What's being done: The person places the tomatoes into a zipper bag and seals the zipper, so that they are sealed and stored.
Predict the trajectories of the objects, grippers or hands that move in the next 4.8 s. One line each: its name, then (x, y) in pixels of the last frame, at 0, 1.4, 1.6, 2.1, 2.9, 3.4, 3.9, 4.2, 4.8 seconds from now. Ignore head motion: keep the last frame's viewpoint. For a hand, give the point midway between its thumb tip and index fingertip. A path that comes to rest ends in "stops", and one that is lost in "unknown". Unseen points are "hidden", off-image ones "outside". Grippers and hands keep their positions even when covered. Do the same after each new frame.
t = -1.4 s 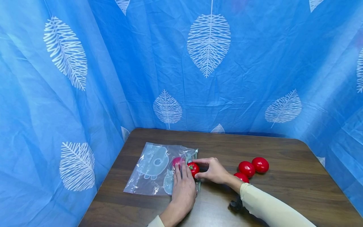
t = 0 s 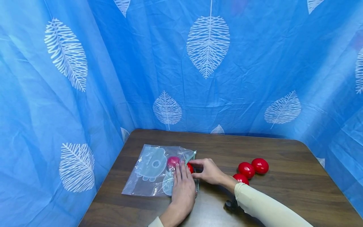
red tomato with green stem: (188, 169) (176, 168) (174, 169) stops
right hand: (190, 170) (186, 170) (185, 171) (184, 169) (200, 171) (219, 170) (242, 170) (255, 169) (276, 170)

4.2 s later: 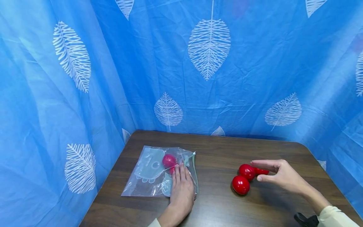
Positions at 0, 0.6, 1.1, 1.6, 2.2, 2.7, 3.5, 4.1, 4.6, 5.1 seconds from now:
red tomato: (261, 170) (261, 170) (261, 170) (261, 170) (261, 170) (261, 170) (262, 167) (264, 166) (247, 166) (231, 167)
right hand: (256, 170) (277, 171) (282, 172) (279, 172) (273, 169) (268, 167) (268, 168) (271, 166) (254, 166) (236, 167)

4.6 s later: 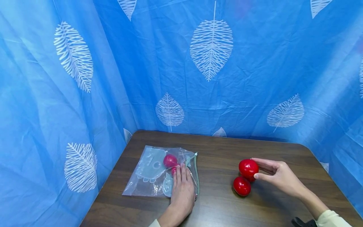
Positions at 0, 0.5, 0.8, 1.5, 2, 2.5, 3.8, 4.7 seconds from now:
red tomato: (248, 168) (232, 169) (221, 170) (205, 170) (198, 171) (194, 171) (189, 170) (177, 170)
right hand: (255, 168) (237, 169) (227, 169) (210, 170) (202, 171) (197, 171) (190, 170) (188, 170)

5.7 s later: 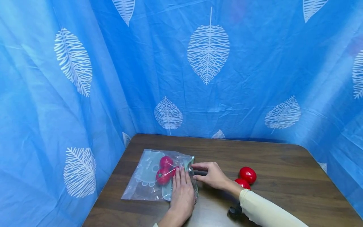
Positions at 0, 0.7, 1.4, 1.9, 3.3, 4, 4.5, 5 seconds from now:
red tomato: (247, 175) (247, 175) (247, 175) (247, 175) (247, 175) (251, 171) (246, 173) (233, 173)
right hand: (194, 172) (224, 174) (256, 173) (263, 174) (252, 173) (256, 170) (252, 173) (238, 173)

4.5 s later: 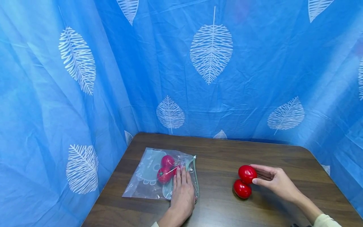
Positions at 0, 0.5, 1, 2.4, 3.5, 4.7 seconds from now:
red tomato: (247, 174) (234, 174) (216, 174) (194, 174) (189, 171) (183, 168)
right hand: (253, 174) (239, 173) (221, 174) (197, 173) (191, 172) (188, 169)

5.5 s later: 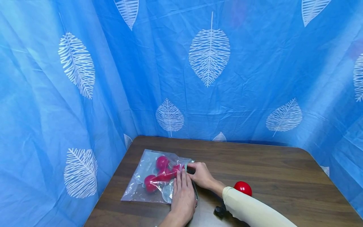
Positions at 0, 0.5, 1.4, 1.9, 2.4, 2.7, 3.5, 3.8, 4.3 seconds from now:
right hand: (184, 172) (186, 171) (210, 178) (227, 179) (243, 181) (250, 183) (253, 186) (249, 187) (246, 190)

